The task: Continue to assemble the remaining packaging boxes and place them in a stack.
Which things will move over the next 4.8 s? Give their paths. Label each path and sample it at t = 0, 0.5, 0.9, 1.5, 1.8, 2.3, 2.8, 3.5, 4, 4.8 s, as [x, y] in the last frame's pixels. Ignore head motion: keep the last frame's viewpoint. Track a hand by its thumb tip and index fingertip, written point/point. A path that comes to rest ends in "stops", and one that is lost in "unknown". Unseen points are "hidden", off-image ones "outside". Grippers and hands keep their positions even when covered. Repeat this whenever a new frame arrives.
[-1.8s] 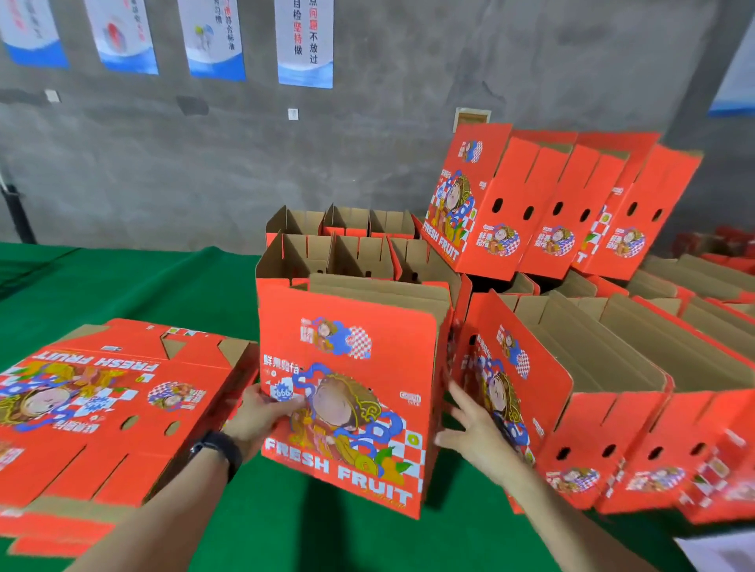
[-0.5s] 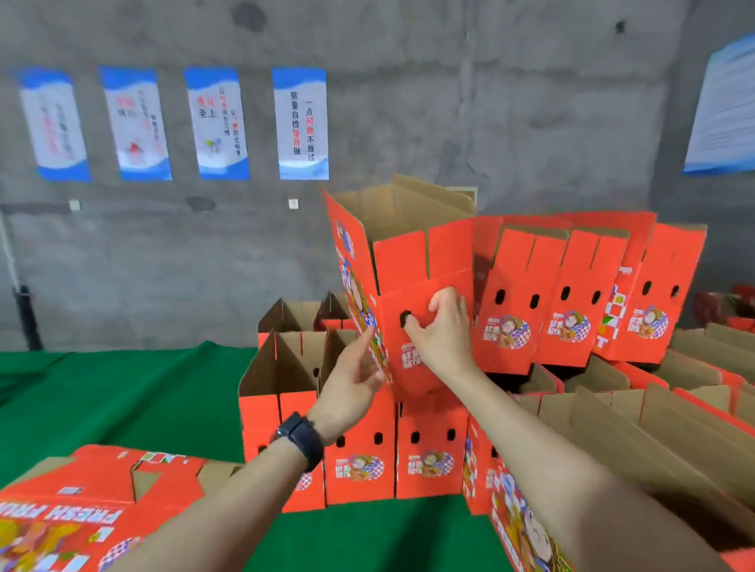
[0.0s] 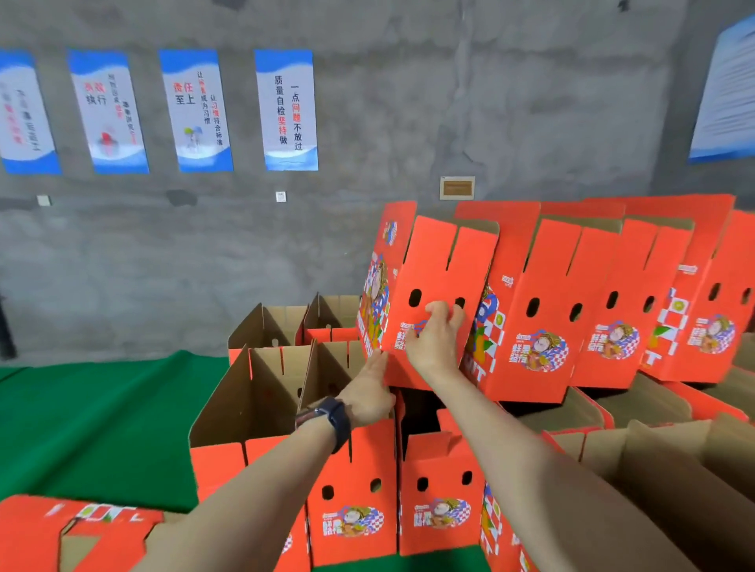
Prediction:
red fruit carton: [77, 537] [77, 537] [77, 537] [77, 537] outside outside [223, 520] outside [296, 524] outside
left hand: [389, 392]/[389, 345] [371, 398]/[375, 361] [150, 533]/[169, 507] outside outside outside outside/[80, 489] outside/[301, 411] unknown
right hand: [412, 334]/[424, 310] [392, 379]/[381, 332] [315, 407]/[303, 370] outside outside outside outside outside [388, 511]/[434, 402] [512, 549]/[491, 524]

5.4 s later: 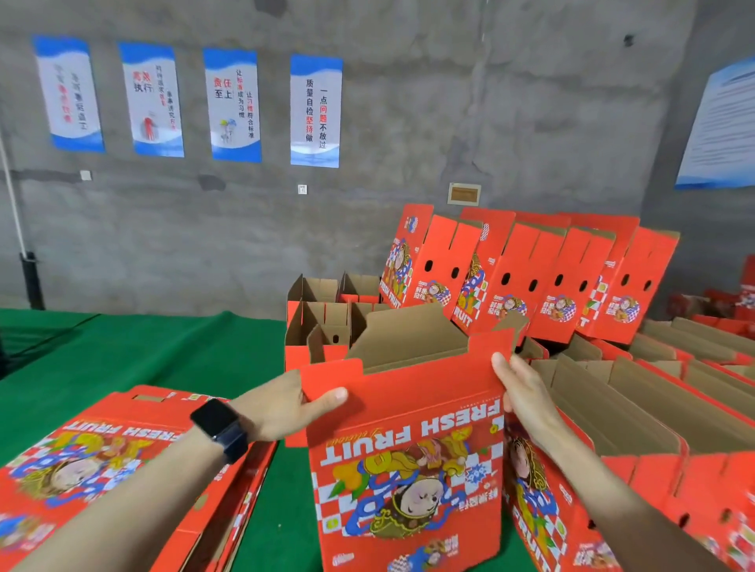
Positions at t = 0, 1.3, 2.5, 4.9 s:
red fruit carton: [407, 448] [397, 477] [397, 490] [394, 450]
left hand: [348, 391]/[361, 385] [349, 425]/[343, 370] [366, 410]/[343, 378] [336, 399]/[291, 421]
right hand: [490, 354]/[486, 376] [466, 423]/[472, 350] [439, 412]/[438, 388] [493, 467]/[481, 405]

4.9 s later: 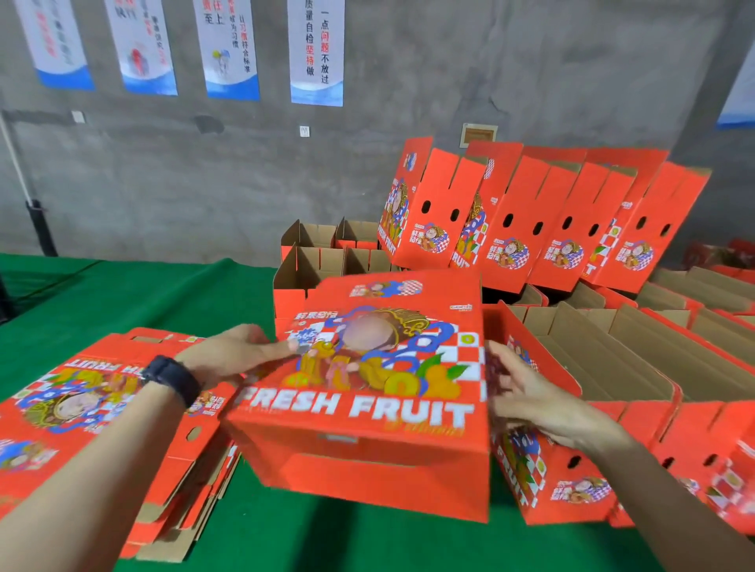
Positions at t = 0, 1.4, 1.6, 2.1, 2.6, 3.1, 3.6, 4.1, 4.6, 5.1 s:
red fruit carton: [372, 389] [365, 196] stops
red fruit carton: [94, 413] [94, 413] [94, 413] [94, 413] [94, 413] [94, 413] [30, 376] outside [190, 331] [304, 370]
left hand: [310, 338]/[267, 359] [331, 278]/[329, 239] [335, 272]/[336, 239] [348, 266]/[342, 237] [267, 262]/[273, 255] [139, 426]/[135, 400] [136, 446]/[132, 417] [114, 414]/[112, 415] [144, 320]/[125, 330] [232, 316]/[234, 322]
right hand: [470, 407]/[465, 348] [366, 225]/[349, 193] [370, 231]/[354, 198] [355, 263]/[341, 230] [319, 249]/[315, 226] [197, 434]/[188, 424] [203, 421]/[197, 421] [189, 349]/[190, 345] [376, 330]/[368, 325] [437, 341]/[442, 310]

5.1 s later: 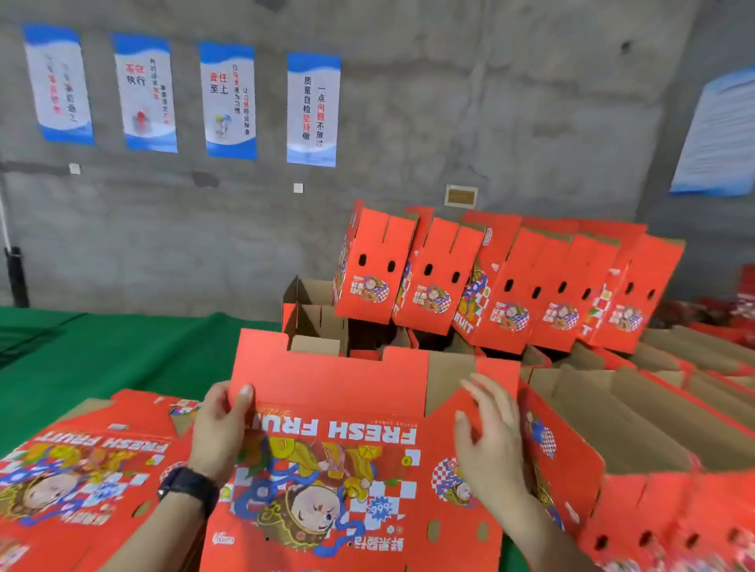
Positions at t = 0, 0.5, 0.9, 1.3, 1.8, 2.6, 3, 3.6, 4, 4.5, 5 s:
red fruit carton: [360, 466] [361, 475] [347, 472] [365, 476] [386, 485] [382, 494] [380, 490] [378, 502] [377, 506] [377, 503] [374, 509]
left hand: [246, 386]/[248, 393] [244, 409]/[238, 401] [255, 392]/[262, 358] [273, 392]/[286, 414] [283, 378]/[306, 424] [301, 438]/[313, 379] [340, 414]/[347, 382] [332, 430]/[328, 416] [350, 424]/[335, 390] [352, 436]/[335, 394] [360, 421]/[334, 390]
right hand: [461, 413]/[464, 381] [416, 400]/[421, 407] [424, 382]/[429, 405] [443, 386]/[461, 426] [491, 393]/[507, 444] [468, 437]/[477, 374] [475, 438]/[467, 393] [464, 380]/[452, 372] [437, 423]/[436, 410] [428, 441]/[437, 396] [432, 416]/[438, 395]

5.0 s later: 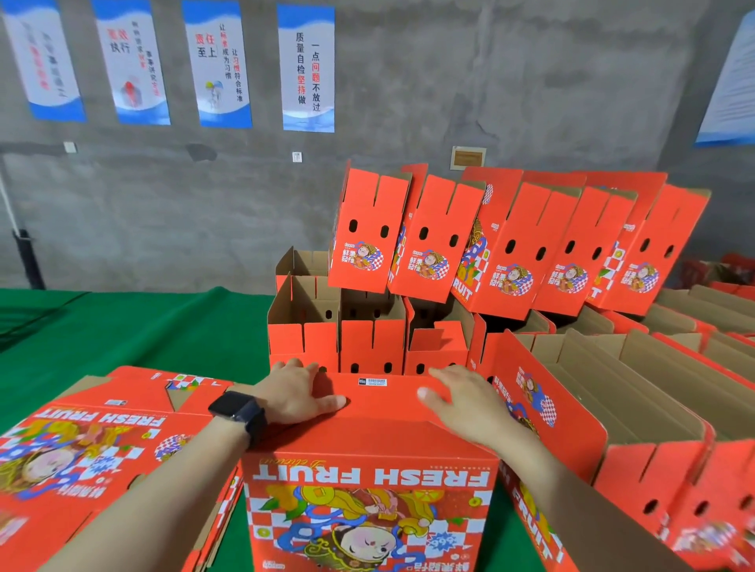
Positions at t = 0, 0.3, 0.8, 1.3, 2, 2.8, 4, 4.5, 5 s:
red fruit carton: [370, 478] [366, 483] [348, 426] [362, 402] [378, 421] [312, 222] [312, 227] [293, 224] [293, 224]
left hand: [344, 393]/[319, 362] [289, 365]/[272, 401] [249, 340]/[238, 394] [250, 430]/[268, 413] [278, 425]/[276, 404] [283, 322]/[274, 289] [297, 292]/[283, 256] [252, 308]/[253, 285] [116, 491]/[109, 451]
right hand: [421, 386]/[429, 364] [470, 388]/[463, 418] [459, 347]/[445, 338] [436, 445]/[450, 359] [424, 510]/[427, 429] [324, 280]/[314, 247] [312, 254]/[298, 219] [266, 287]/[261, 254] [189, 473]/[168, 437]

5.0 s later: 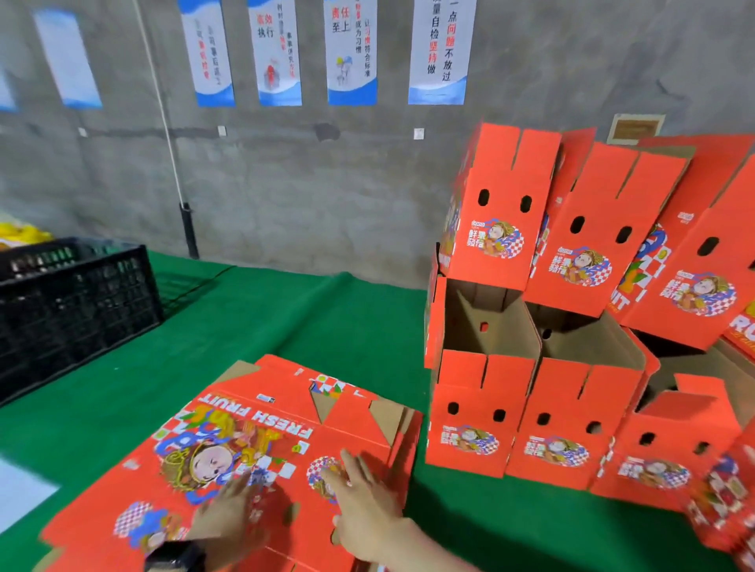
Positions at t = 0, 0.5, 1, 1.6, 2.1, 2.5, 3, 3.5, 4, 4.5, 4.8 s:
red fruit carton: [242, 472] [242, 472] [244, 466] [294, 417] [359, 410] [339, 502] [520, 542] outside outside outside outside
left hand: [273, 519]/[264, 463] [278, 571]/[270, 495] [264, 494]/[264, 456] [348, 434]/[319, 389] [407, 432]/[372, 294] unknown
right hand: [345, 517]/[322, 463] [378, 562]/[334, 519] [350, 465]/[328, 418] [412, 411]/[398, 406] [428, 554]/[402, 498] [441, 378]/[439, 298] [694, 395]/[708, 403] outside outside outside outside

